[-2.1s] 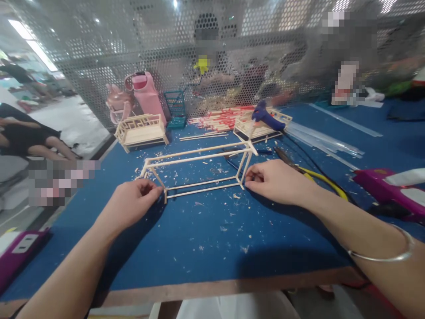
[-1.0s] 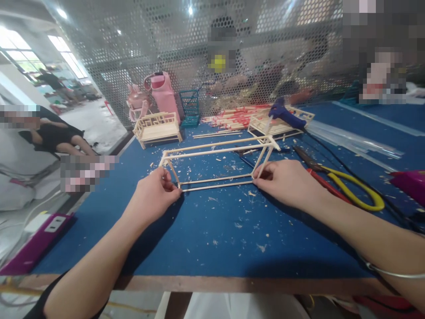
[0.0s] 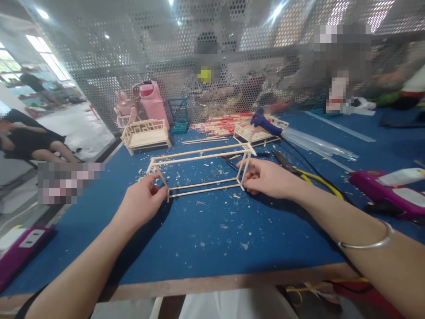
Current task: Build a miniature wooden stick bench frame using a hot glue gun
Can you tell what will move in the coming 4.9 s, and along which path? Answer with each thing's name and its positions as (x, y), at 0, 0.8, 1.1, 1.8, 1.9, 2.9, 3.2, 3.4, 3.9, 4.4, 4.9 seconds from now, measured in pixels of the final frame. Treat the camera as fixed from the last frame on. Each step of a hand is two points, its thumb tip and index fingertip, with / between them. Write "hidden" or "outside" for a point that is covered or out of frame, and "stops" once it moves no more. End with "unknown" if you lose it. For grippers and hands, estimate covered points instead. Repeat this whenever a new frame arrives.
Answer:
wooden stick bench frame: (203, 171) (205, 172) (205, 171) (205, 172) (211, 173) (215, 174) (217, 173) (218, 176) (218, 173) (207, 173) (212, 194)
left hand: (166, 188)/(166, 182) (167, 186)/(171, 189) (173, 197)/(169, 197) (168, 190)/(174, 193) (169, 189)/(174, 190) (178, 194)/(173, 191) (178, 196)/(173, 188) (178, 196)/(174, 186) (173, 191)/(177, 183) (177, 191)/(176, 190) (174, 190)/(172, 186)
right hand: (246, 184)/(235, 175) (239, 180)/(236, 181) (237, 180)/(234, 180) (193, 193)/(193, 198) (193, 193)/(195, 200) (200, 190)/(198, 199) (199, 190)/(199, 199) (196, 191)/(197, 197) (200, 189)/(199, 197) (196, 190)/(193, 193) (264, 217)/(285, 219)

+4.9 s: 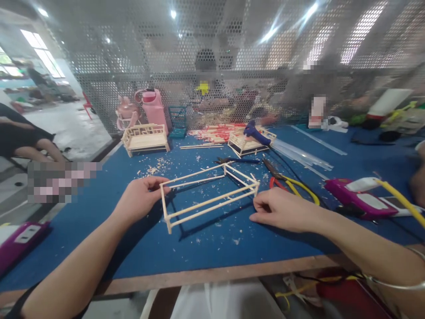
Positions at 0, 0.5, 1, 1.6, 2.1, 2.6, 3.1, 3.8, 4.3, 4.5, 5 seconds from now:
wooden stick bench frame: (209, 195) (209, 209) (208, 212) (205, 212) (205, 207) (207, 210) (206, 213) (206, 213) (206, 213) (205, 212) (209, 212)
left hand: (174, 190)/(171, 187) (166, 198)/(167, 188) (174, 217)/(176, 206) (177, 221)/(175, 206) (167, 207)/(171, 191) (178, 198)/(180, 190) (192, 186)/(192, 185) (197, 200)/(198, 190) (196, 200)/(199, 192) (197, 199)/(198, 191) (193, 197)/(195, 189)
right hand: (254, 217)/(272, 218) (231, 179)/(232, 181) (220, 162)/(216, 160) (199, 190)/(198, 196) (201, 189)/(198, 194) (202, 191)/(197, 198) (201, 192)/(198, 197) (218, 171)/(207, 168) (214, 171)/(206, 174) (216, 171)/(206, 174) (219, 175)/(209, 170)

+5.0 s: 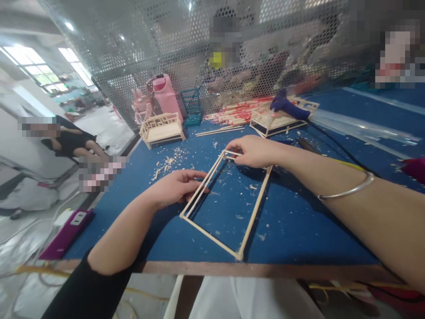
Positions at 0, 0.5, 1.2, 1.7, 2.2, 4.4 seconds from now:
wooden stick bench frame: (227, 200) (230, 185) (225, 187) (225, 196) (210, 200) (236, 198)
left hand: (208, 186)/(211, 177) (191, 174)/(207, 176) (183, 201)/(185, 199) (173, 199)/(174, 193) (153, 202)/(169, 189) (217, 171)/(226, 137)
right hand: (237, 160)/(225, 155) (229, 142)/(222, 134) (274, 175)/(274, 153) (304, 217)/(281, 164) (184, 187)/(179, 192) (294, 204)/(288, 174)

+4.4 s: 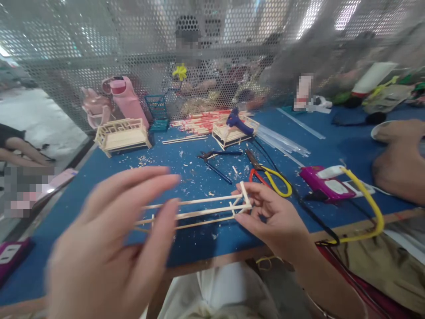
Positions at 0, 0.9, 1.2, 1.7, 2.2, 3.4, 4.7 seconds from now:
wooden stick bench frame: (196, 213) (188, 211) (189, 210) (189, 210) (197, 215) (195, 214) (184, 203)
left hand: (172, 204)/(179, 177) (234, 194)/(240, 202) (233, 195)/(243, 202) (230, 194)/(245, 203) (244, 192)/(231, 209) (84, 197)/(102, 209) (177, 171)/(181, 168)
right hand: (235, 214)/(233, 190) (243, 208)/(239, 185) (243, 208)/(238, 186) (242, 208)/(238, 186) (241, 208)/(244, 184) (232, 211)/(238, 189) (239, 197)/(226, 193)

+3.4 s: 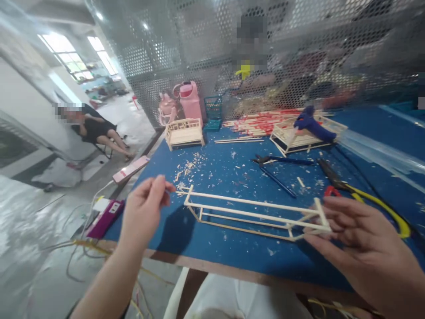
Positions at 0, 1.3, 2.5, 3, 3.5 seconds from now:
wooden stick bench frame: (252, 215) (239, 201) (242, 201) stops
blue hot glue gun: (312, 125) (312, 125) (333, 84) (312, 98) (284, 125)
left hand: (168, 177)/(175, 189) (236, 167)/(237, 165) (234, 168)/(236, 163) stops
right hand: (304, 227)/(318, 203) (319, 212)/(296, 203) (317, 100)/(329, 103) (306, 117)/(322, 132) (286, 133)/(306, 154)

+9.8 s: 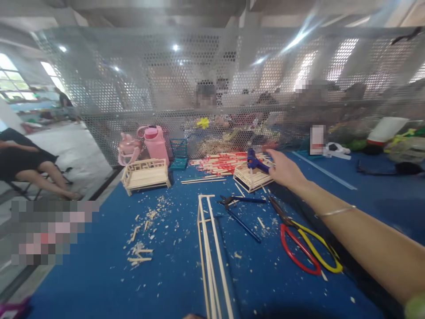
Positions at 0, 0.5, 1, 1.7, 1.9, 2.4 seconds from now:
short wooden stick piece: (261, 222) hidden hidden (262, 228) (259, 251) (245, 314)
right hand: (267, 168)/(261, 156) (251, 221)/(258, 231) (261, 217)/(264, 224) (269, 241)/(258, 236) (262, 262)/(244, 254) outside

